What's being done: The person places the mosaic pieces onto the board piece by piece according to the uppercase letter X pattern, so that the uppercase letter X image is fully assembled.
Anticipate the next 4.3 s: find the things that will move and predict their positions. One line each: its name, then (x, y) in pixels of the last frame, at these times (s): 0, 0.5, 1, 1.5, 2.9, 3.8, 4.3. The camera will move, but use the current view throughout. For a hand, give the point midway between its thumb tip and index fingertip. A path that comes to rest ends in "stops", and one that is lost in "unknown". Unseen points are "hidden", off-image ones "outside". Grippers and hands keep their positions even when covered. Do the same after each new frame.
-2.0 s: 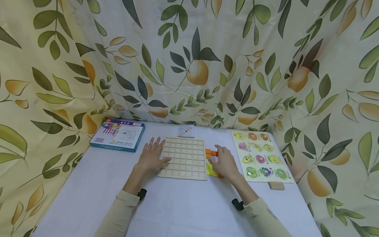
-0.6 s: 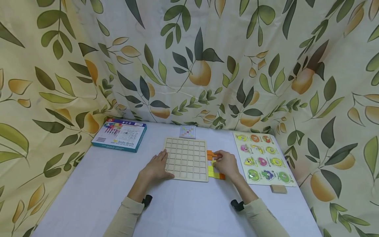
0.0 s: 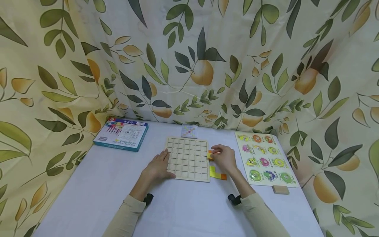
yellow square tile: (210, 156) (202, 152) (193, 148) (185, 146) (175, 145) stops
right hand: (218, 152) (211, 147) (201, 143) (193, 141) (184, 141) (209, 153) (222, 165)

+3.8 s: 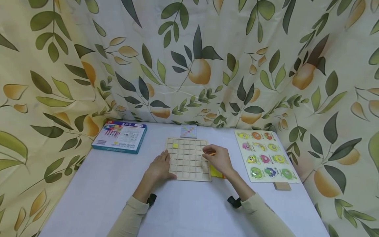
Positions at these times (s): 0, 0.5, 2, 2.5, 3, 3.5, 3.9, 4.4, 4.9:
yellow square tile: (219, 174) (219, 174) (219, 172) (210, 162) (198, 155) (188, 151) (183, 151) stops
right hand: (209, 152) (222, 164) (226, 169) (218, 158) (206, 152) (196, 147) (190, 146) stops

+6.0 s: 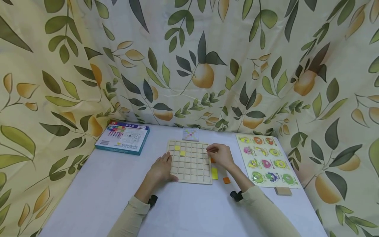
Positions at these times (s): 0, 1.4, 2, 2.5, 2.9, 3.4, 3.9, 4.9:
red square tile: hidden (223, 158) (219, 155) (212, 154) (204, 153) (195, 155) (189, 158) (188, 159)
right hand: (214, 151) (231, 157) (228, 152) (220, 151) (212, 150) (202, 152) (197, 154) (197, 157)

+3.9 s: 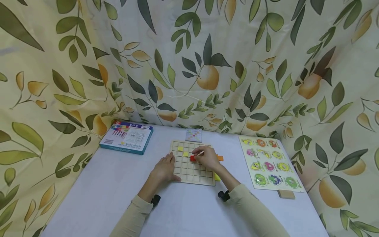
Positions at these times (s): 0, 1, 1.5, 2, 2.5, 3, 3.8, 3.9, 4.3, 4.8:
yellow square tile: (217, 172) (217, 172) (217, 172) (217, 172) (217, 172) (217, 172) (212, 168) (210, 167) (203, 166) (197, 165)
right hand: (200, 155) (200, 158) (208, 158) (221, 165) (224, 173) (224, 170) (220, 165) (218, 164) (211, 163) (205, 162)

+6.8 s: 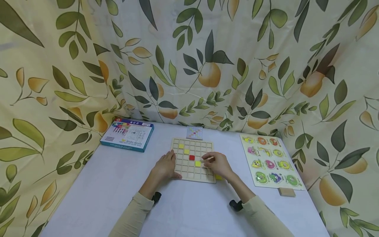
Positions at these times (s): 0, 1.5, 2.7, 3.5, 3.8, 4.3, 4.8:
yellow square tile: (219, 177) (219, 177) (205, 169) stops
right hand: (210, 161) (226, 173) (213, 165) (212, 167) (212, 168) (211, 169) (215, 167)

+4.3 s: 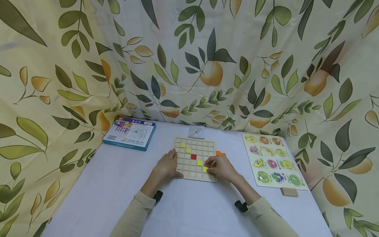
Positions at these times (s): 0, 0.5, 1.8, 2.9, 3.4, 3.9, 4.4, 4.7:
orange square tile: (230, 181) (230, 181) (231, 178) (219, 157) (213, 152) (209, 149) (205, 148) (205, 148)
right hand: (213, 168) (217, 166) (237, 176) (228, 154) (221, 148) (216, 145) (213, 144) (212, 145)

